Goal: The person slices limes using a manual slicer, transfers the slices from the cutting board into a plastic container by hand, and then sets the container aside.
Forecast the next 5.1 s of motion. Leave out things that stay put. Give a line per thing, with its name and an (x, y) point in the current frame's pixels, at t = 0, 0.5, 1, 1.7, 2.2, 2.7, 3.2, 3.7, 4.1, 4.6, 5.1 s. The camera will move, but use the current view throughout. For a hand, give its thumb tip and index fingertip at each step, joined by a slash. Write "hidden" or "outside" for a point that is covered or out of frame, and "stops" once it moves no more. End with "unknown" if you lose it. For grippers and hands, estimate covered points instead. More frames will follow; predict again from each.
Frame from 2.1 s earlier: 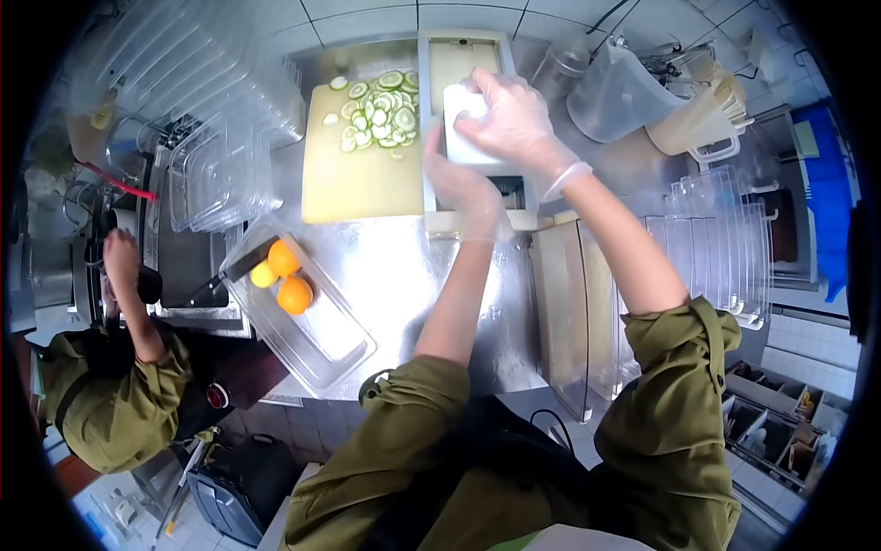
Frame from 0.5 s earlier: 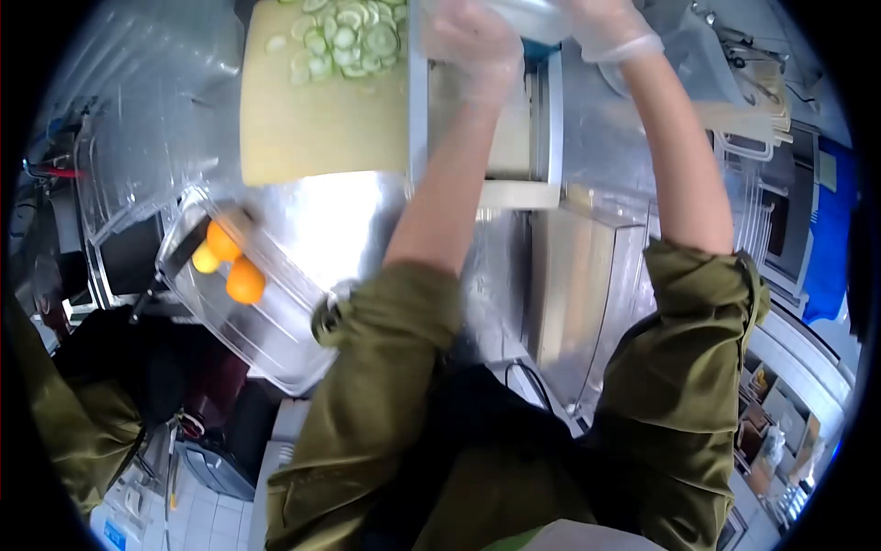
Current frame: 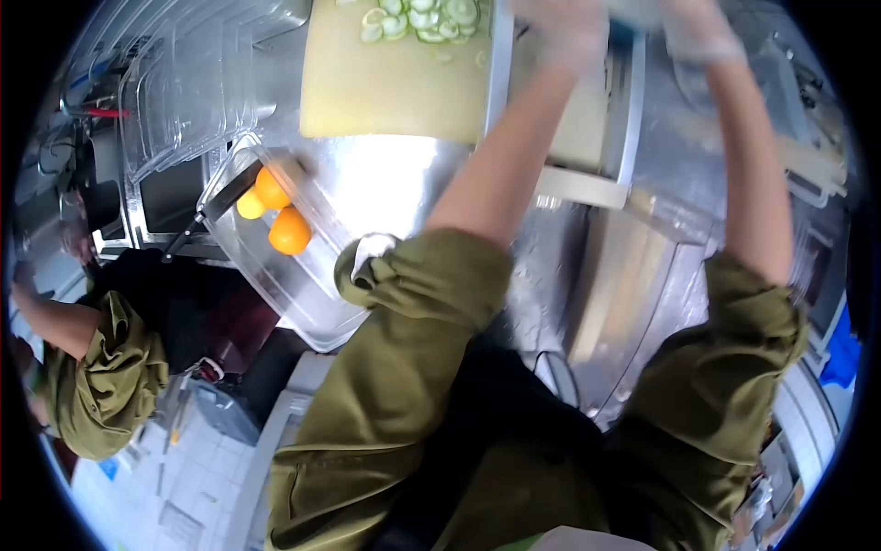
teal slicer carriage with white pusher lid: (626, 11) outside (608, 39) outside (618, 47) outside outside (607, 34) outside outside (593, 92)
left hand: outside outside (532, 31)/(547, 17) outside (576, 145)/(555, 141) outside (611, 27)/(563, 19) (584, 97)/(531, 106) (599, 65)/(559, 75) outside (622, 182)/(596, 174)

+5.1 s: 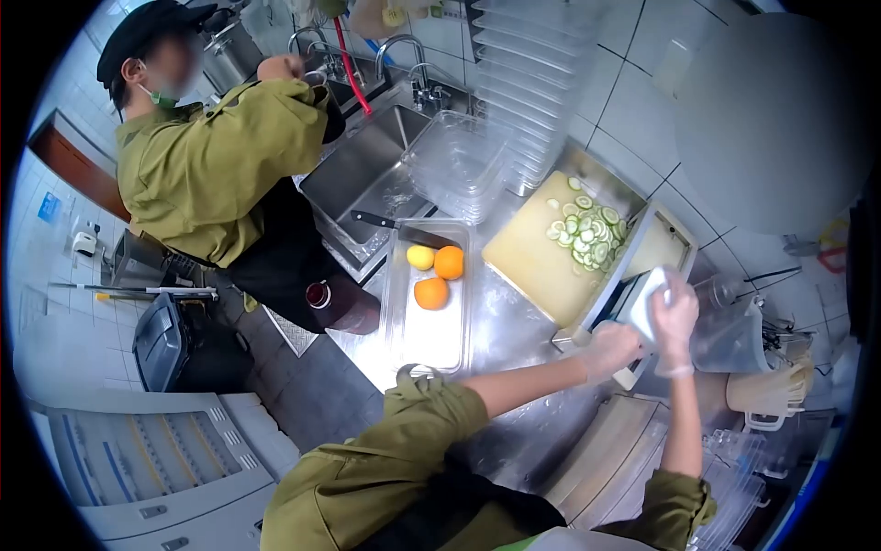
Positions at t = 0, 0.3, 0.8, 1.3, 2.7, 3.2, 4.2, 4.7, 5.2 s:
teal slicer carriage with white pusher lid: (646, 306) (661, 283) (673, 252) (685, 231) (683, 230) (671, 269) (676, 248) (685, 233) (649, 307)
left hand: (640, 358)/(628, 354) (655, 328)/(644, 325) (668, 298)/(653, 295) (688, 270)/(668, 269) (683, 272)/(664, 263) (660, 316)/(641, 314) (675, 295)/(652, 287) (682, 271)/(661, 265) (638, 347)/(614, 342)
right hand: (662, 286)/(667, 268) (674, 262)/(677, 247) (680, 234)/(682, 225) (692, 205)/(696, 201) (688, 207)/(692, 201) (676, 249)/(681, 240) (684, 223)/(685, 225) (690, 206)/(693, 207) (663, 288)/(668, 281)

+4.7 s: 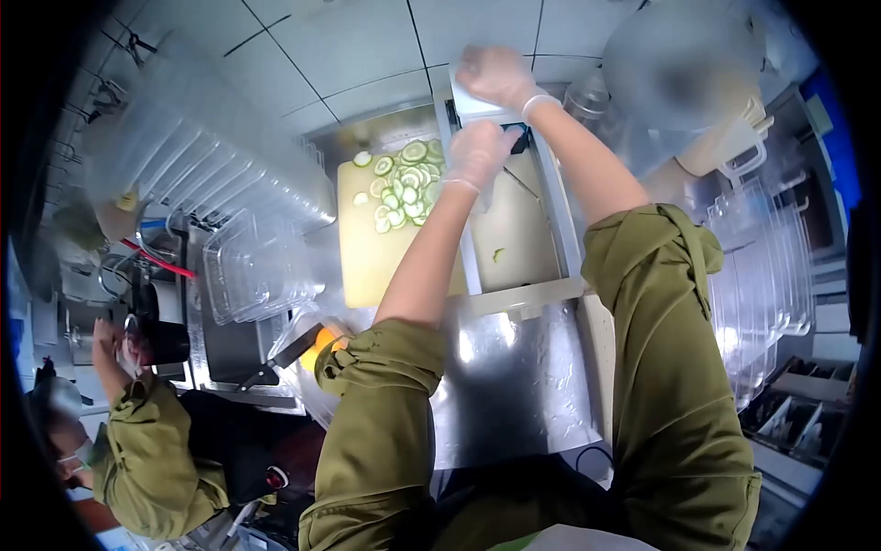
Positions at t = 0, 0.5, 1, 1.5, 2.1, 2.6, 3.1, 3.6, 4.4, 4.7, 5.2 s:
teal slicer carriage with white pusher lid: (485, 96) (512, 218) (494, 153) (483, 107) (488, 107) (517, 207) (509, 188) (499, 155) (480, 100) (485, 106) (498, 206)
left hand: (520, 133)/(495, 148) (543, 260)/(517, 275) (526, 203)/(501, 216) (514, 140)/(487, 154) (556, 267)/(545, 282) (554, 268)/(544, 269) (557, 273)/(547, 278) (556, 275)/(544, 277) (561, 286)/(550, 278) (562, 282)/(551, 280) (558, 285)/(544, 286)
right hand: (460, 69)/(469, 64) (502, 190)/(502, 174) (481, 130)/(482, 122) (461, 80)/(465, 74) (460, 71)/(466, 70) (493, 187)/(493, 149) (507, 182)/(495, 150) (497, 152)/(487, 117) (474, 85)/(472, 57) (461, 87)/(477, 62) (500, 193)/(506, 169)

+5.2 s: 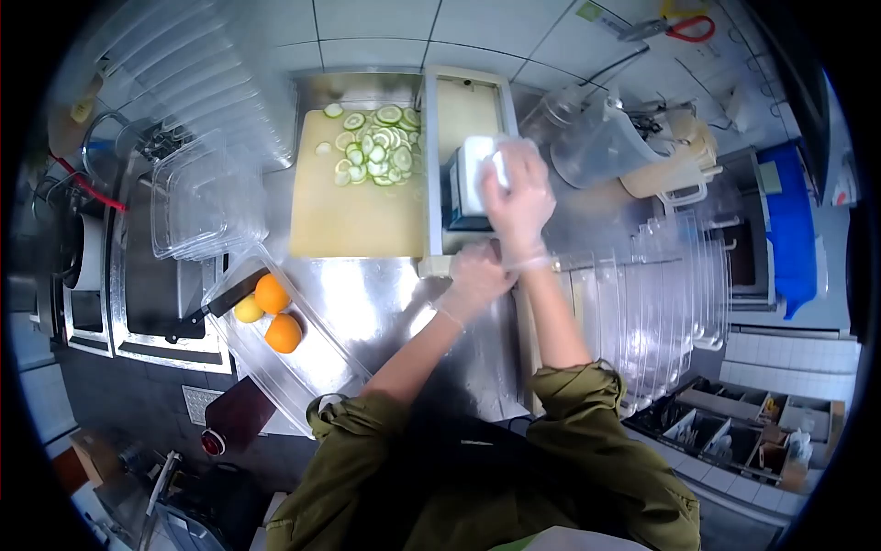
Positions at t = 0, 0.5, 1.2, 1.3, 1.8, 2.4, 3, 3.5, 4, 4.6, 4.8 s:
teal slicer carriage with white pusher lid: (486, 178) (487, 137) (486, 132) (485, 119) (478, 90) (489, 182) (482, 136) (479, 84) (485, 114) (489, 188) (490, 187)
left hand: (512, 260)/(500, 259) (508, 260)/(498, 257) (500, 252)/(495, 244) (498, 263)/(496, 253) (507, 268)/(499, 257) (502, 249)/(491, 251) (490, 185)/(481, 190) (487, 130)/(479, 133) (517, 260)/(516, 259) (520, 254)/(512, 250) (500, 239)/(494, 244)
right hand: (491, 167)/(501, 148) (496, 140)/(501, 113) (499, 127)/(499, 110) (498, 117)/(500, 102) (478, 65)/(489, 53) (486, 162)/(499, 156) (480, 113)/(493, 108) (474, 56)/(484, 52) (477, 93)/(490, 88) (481, 169)/(494, 149) (484, 168)/(497, 150)

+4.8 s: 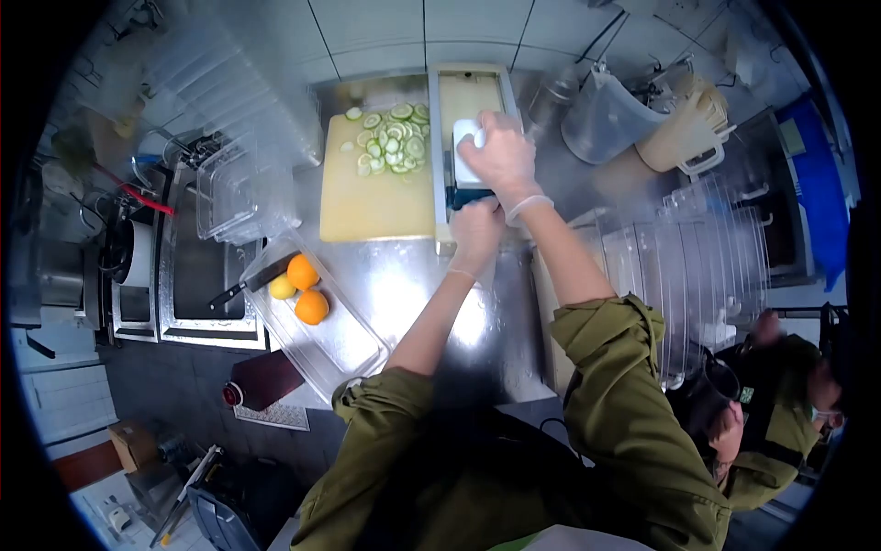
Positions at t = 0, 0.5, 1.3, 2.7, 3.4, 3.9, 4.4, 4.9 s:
teal slicer carriage with white pusher lid: (483, 157) (471, 71) (483, 153) (474, 87) (471, 81) (485, 173) (477, 110) (475, 113)
left hand: (502, 207)/(497, 213) (484, 103)/(480, 115) (506, 204)/(500, 209) (493, 123)/(495, 135) (495, 155)/(494, 152) (496, 219)/(491, 225) (496, 151)/(480, 160) (492, 154)/(481, 162)
right hand: (469, 137)/(482, 122) (457, 49)/(470, 43) (472, 130)/(483, 118) (459, 70)/(470, 71) (459, 58)/(467, 56) (479, 150)/(486, 144) (467, 92)/(474, 93) (467, 93)/(475, 87)

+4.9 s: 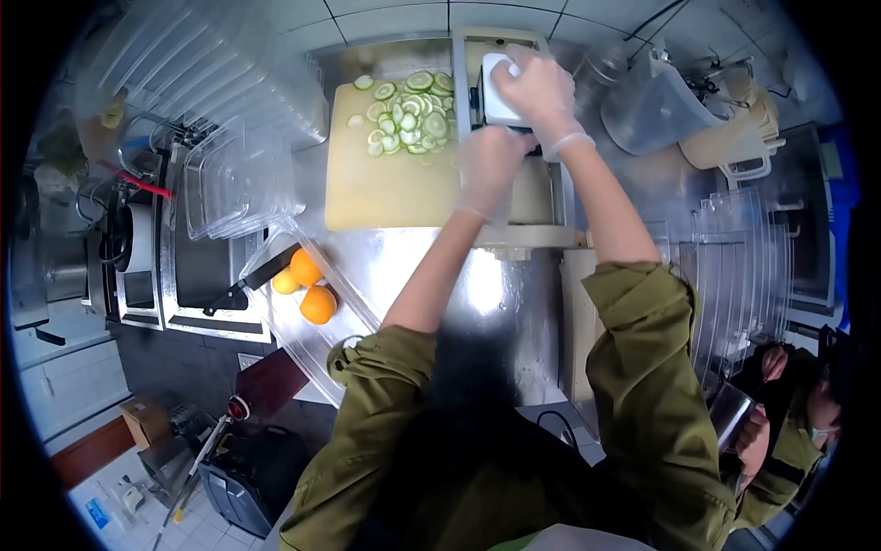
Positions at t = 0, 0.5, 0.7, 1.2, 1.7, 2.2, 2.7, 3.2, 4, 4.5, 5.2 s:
teal slicer carriage with white pusher lid: (512, 94) (506, 41) (505, 43) (513, 121) (522, 117) stops
clear plastic container: (240, 180) (240, 180) (240, 180) (240, 180) (240, 180) (245, 174) (305, 227) (422, 284) (394, 274) stops
pile of lime slices: (410, 114) (410, 114) (410, 114) (410, 114) (410, 114) (410, 114) (410, 114) (410, 114) (421, 133) (413, 136) (422, 122)
left hand: (530, 144)/(515, 152) (532, 82)/(511, 89) (524, 79)/(509, 89) (511, 310)/(507, 293) (294, 455)/(296, 439) (308, 462)/(310, 453) (324, 440)/(328, 432) (359, 236)/(361, 212) (441, 102)/(446, 100) (373, 82)/(374, 78) (403, 132)/(399, 113)
right hand: (504, 69)/(513, 61) (491, 15)/(504, 17) (494, 19)/(504, 17) (503, 86)/(511, 74) (394, 159)/(396, 140) (250, 168)/(259, 176) (376, 307)/(373, 305) (422, 325)/(430, 320) (409, 167)/(449, 149) (412, 166)/(451, 150) (407, 127)/(440, 125)

